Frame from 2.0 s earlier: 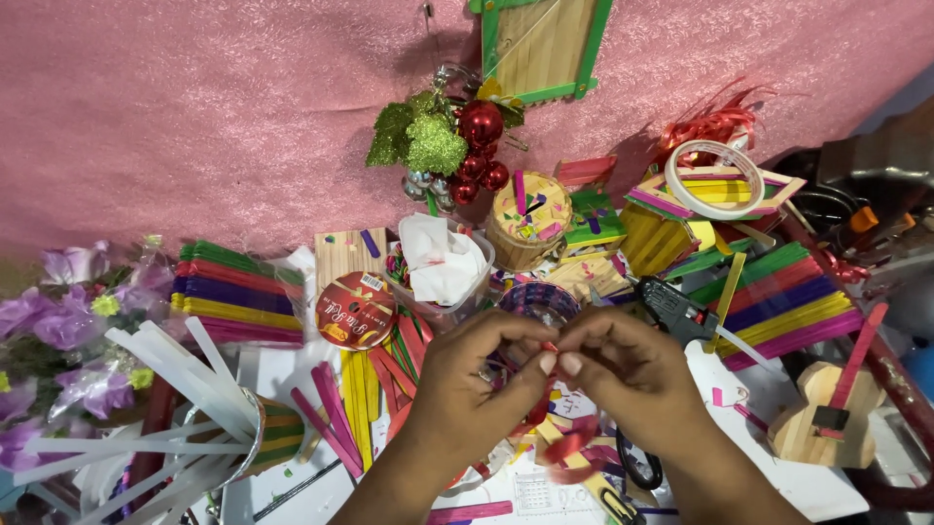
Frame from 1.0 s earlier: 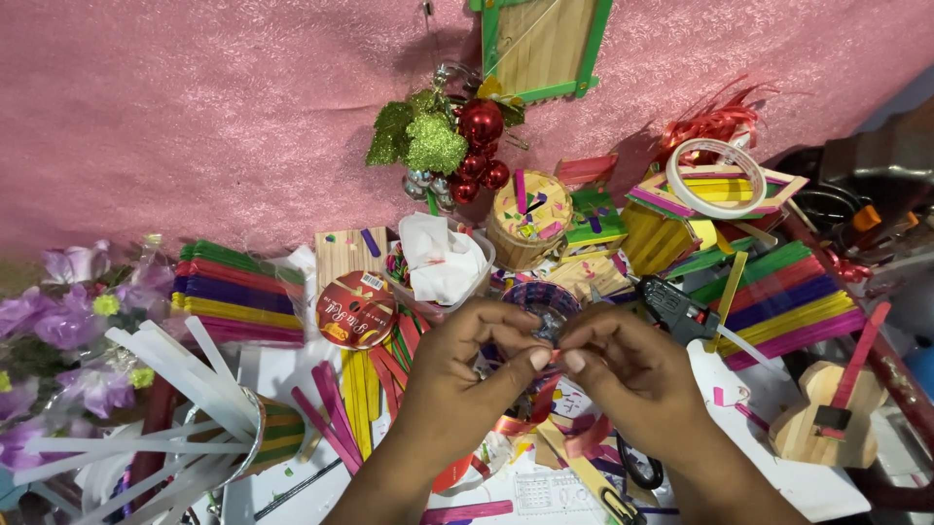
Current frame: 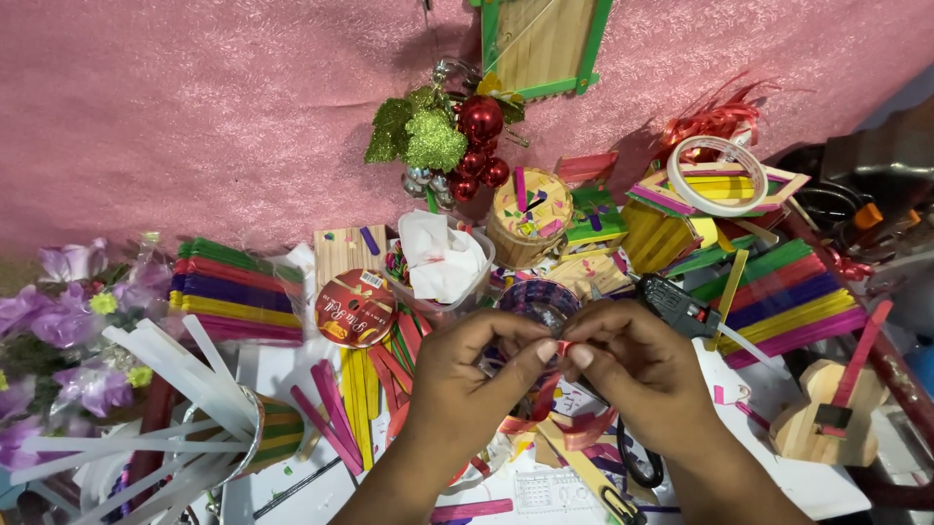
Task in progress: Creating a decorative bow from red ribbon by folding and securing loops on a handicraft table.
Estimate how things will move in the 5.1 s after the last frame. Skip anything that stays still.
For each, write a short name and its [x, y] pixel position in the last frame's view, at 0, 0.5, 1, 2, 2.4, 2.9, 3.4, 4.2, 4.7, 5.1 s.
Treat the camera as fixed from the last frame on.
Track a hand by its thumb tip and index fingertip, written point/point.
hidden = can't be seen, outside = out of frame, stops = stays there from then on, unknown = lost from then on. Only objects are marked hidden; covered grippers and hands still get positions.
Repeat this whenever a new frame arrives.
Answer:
red ribbon: [555, 373] [555, 365] [550, 376] [564, 388] [566, 378] [555, 361] [556, 363] [565, 362] [555, 359] [587, 341]
left hand: [550, 346]/[546, 336] [543, 342]/[533, 318] [543, 352]/[525, 332] [551, 364]/[551, 354] [554, 367]/[545, 319] [536, 343]/[548, 330] [552, 352]/[553, 336] [567, 358]/[560, 344] [557, 351]/[552, 341] [570, 381]/[574, 372]
right hand: [579, 353]/[574, 340] [574, 351]/[572, 339] [563, 359]/[561, 350] [570, 363]/[568, 356] [588, 359]/[592, 350] [580, 369]/[584, 349] [587, 374]/[585, 366] [571, 359]/[580, 347] [578, 355]/[582, 345] [615, 328]/[612, 328]

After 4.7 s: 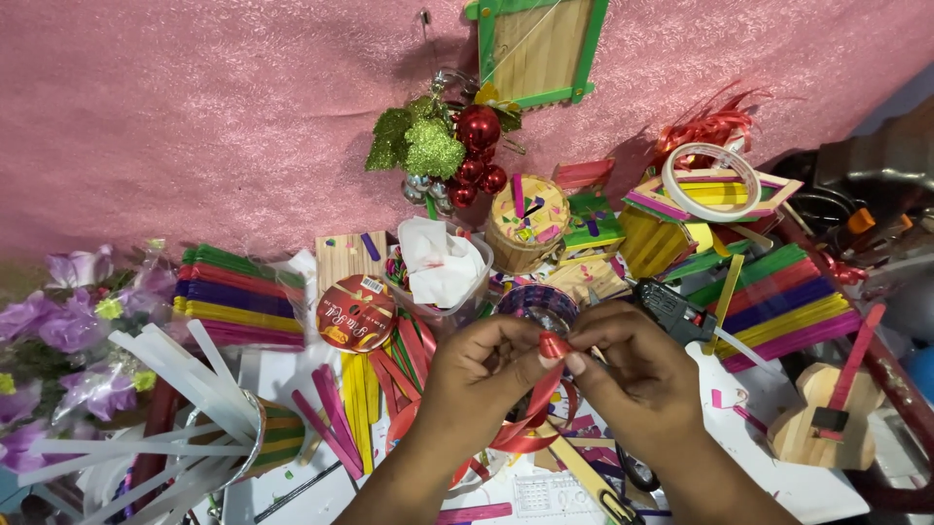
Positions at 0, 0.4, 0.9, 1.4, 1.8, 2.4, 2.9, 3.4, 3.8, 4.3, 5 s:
red ribbon: [552, 362] [583, 345] [531, 366] [546, 369] [523, 397] [532, 401] [536, 410] [549, 345] [574, 365] [572, 386] [540, 452]
black-handled scissors: [633, 464] [633, 464] [633, 464] [633, 464] [633, 406] [647, 411] [658, 417] [657, 428] [612, 423] [602, 435] [601, 442]
left hand: [554, 354]/[549, 344] [567, 384]/[570, 375] [511, 340]/[523, 314] [544, 362]/[548, 351] [524, 339]/[543, 324] [527, 337]/[535, 330] [530, 343]/[536, 341] [534, 347]/[537, 357] [554, 373]/[551, 382] [564, 391]/[555, 408] [566, 386]/[559, 404]
right hand: [575, 358]/[578, 348] [611, 332]/[608, 332] [582, 355]/[588, 363] [579, 351]/[578, 356] [647, 424]/[663, 432] [648, 449]/[646, 386] [667, 446]/[647, 394] [650, 511]/[651, 422] [610, 513]/[615, 427] [630, 522]/[617, 447] [614, 497]/[609, 450]

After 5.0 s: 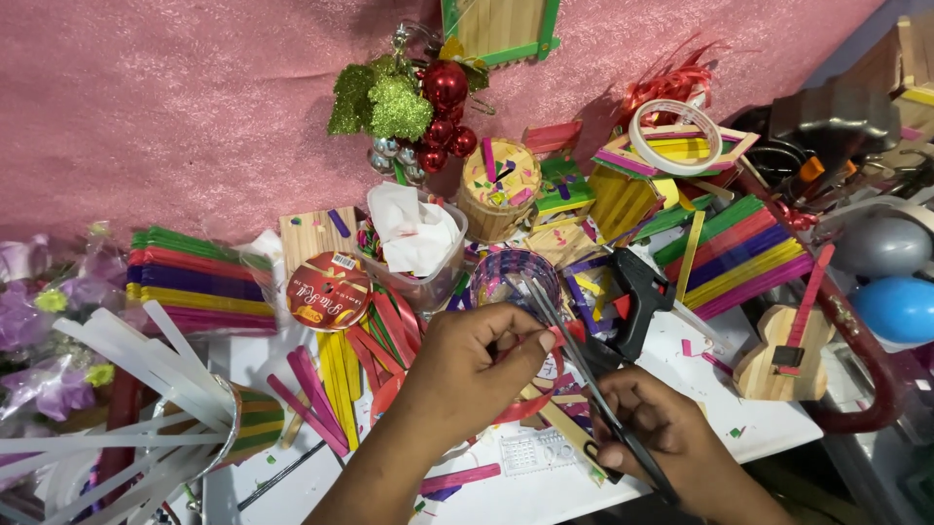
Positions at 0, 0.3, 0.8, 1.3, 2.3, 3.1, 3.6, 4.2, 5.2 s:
red ribbon: [528, 405] [547, 350] [533, 373] [545, 369] [480, 384] [501, 383] [517, 372] [524, 367] [634, 257]
black-handled scissors: [590, 382] [617, 374] [601, 374] [600, 331] stops
black hot glue gun: [642, 287] [642, 287] [642, 287] [651, 288] [726, 274] [736, 262] [726, 269] [730, 265] hidden
left hand: [550, 339]/[544, 357] [543, 331]/[546, 340] [530, 318]/[530, 329] [535, 324]/[536, 330] [614, 354]/[620, 325] [681, 363]/[672, 366] [662, 352]/[647, 358] [672, 355]/[674, 362] [639, 276]/[605, 275]
right hand: [599, 444]/[591, 402] [606, 418]/[612, 378] [603, 408]/[618, 383] [649, 304]/[674, 264] [695, 290]/[711, 282] [697, 267]/[717, 258] [680, 280]/[699, 267] [680, 290]/[690, 246] [661, 237]/[662, 250]

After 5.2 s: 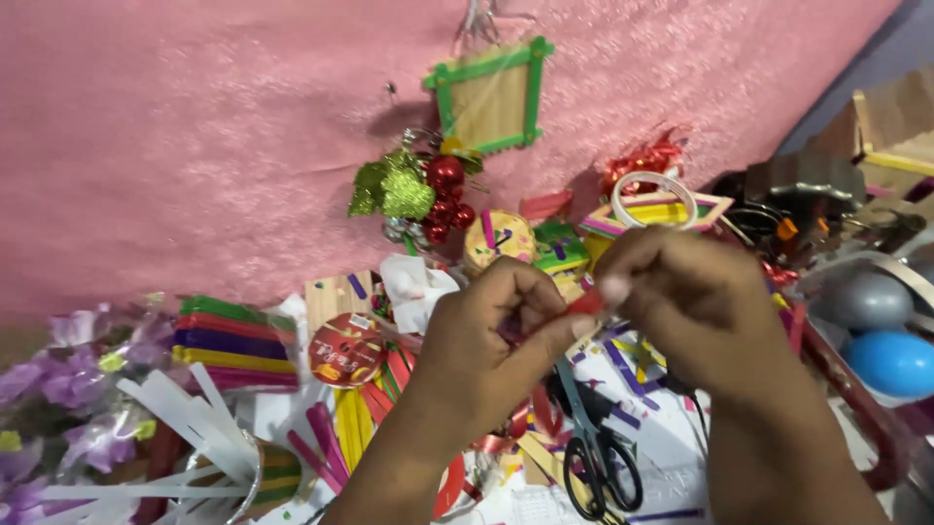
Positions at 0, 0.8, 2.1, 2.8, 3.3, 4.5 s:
red ribbon: [584, 305] [518, 256] [499, 222] [490, 206] [490, 227] [477, 193]
left hand: [590, 324]/[558, 323] [499, 274]/[485, 276] [484, 251]/[486, 256] [465, 230]/[451, 202] [483, 240]/[483, 219] [465, 239]/[472, 227]
right hand: [608, 285]/[611, 296] [551, 274]/[543, 237] [536, 202]/[538, 216] [513, 217]/[507, 222] [499, 235]/[505, 246] [522, 208]/[513, 225]

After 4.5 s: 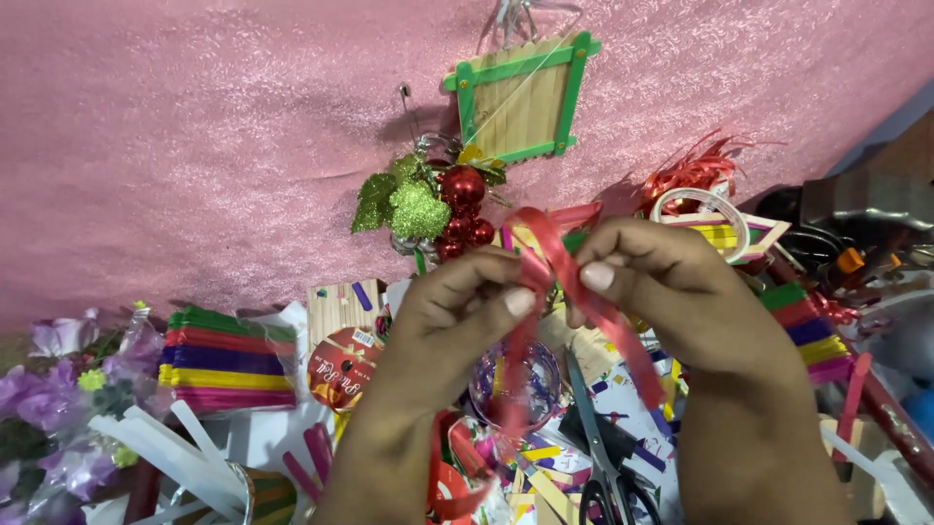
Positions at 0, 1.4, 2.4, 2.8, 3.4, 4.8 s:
red ribbon: [543, 255] [527, 271] [510, 247] [509, 247] [526, 267] [499, 280]
left hand: [528, 302]/[536, 290] [515, 259]/[508, 268] [517, 273]/[500, 249] [518, 270]/[505, 245] [526, 282]/[523, 259] [491, 274]/[492, 280]
right hand: [588, 273]/[577, 289] [546, 286]/[553, 281] [619, 227]/[620, 283] [605, 241]/[616, 278] [551, 278]/[550, 277] [533, 312]/[526, 292]

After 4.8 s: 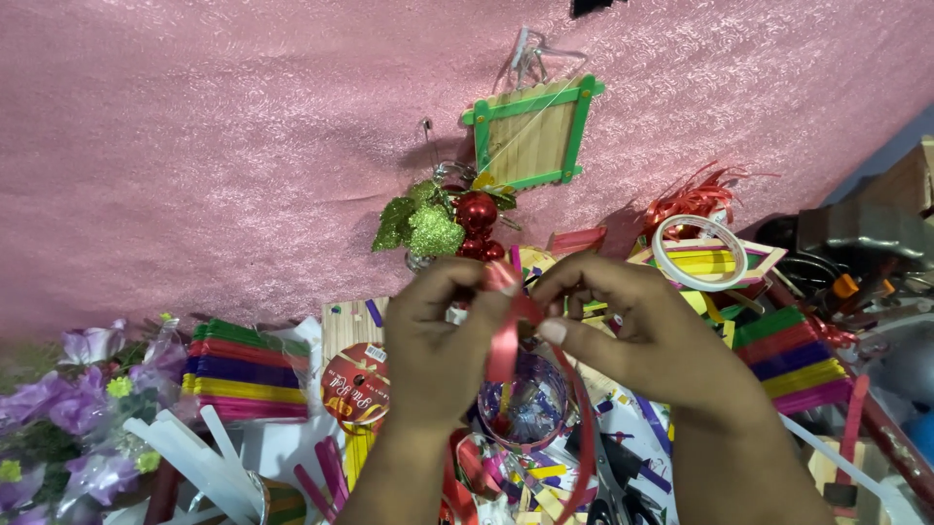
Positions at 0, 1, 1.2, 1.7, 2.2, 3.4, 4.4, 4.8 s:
red ribbon: [511, 298] [541, 284] [560, 289] [541, 287] [536, 280] [514, 266] [548, 326] [554, 354]
left hand: [503, 291]/[504, 297] [549, 304]/[539, 297] [549, 311]/[553, 294] [533, 297]/[536, 294] [530, 293]/[522, 309] [511, 291]/[503, 300] [542, 321]/[543, 304] [519, 341]/[559, 320]
right hand: [542, 327]/[535, 309] [550, 310]/[568, 327] [556, 304]/[549, 312] [552, 308]/[564, 325] [553, 312]/[558, 320] [558, 307]/[563, 319] [579, 296]/[602, 312] [582, 302]/[595, 301]

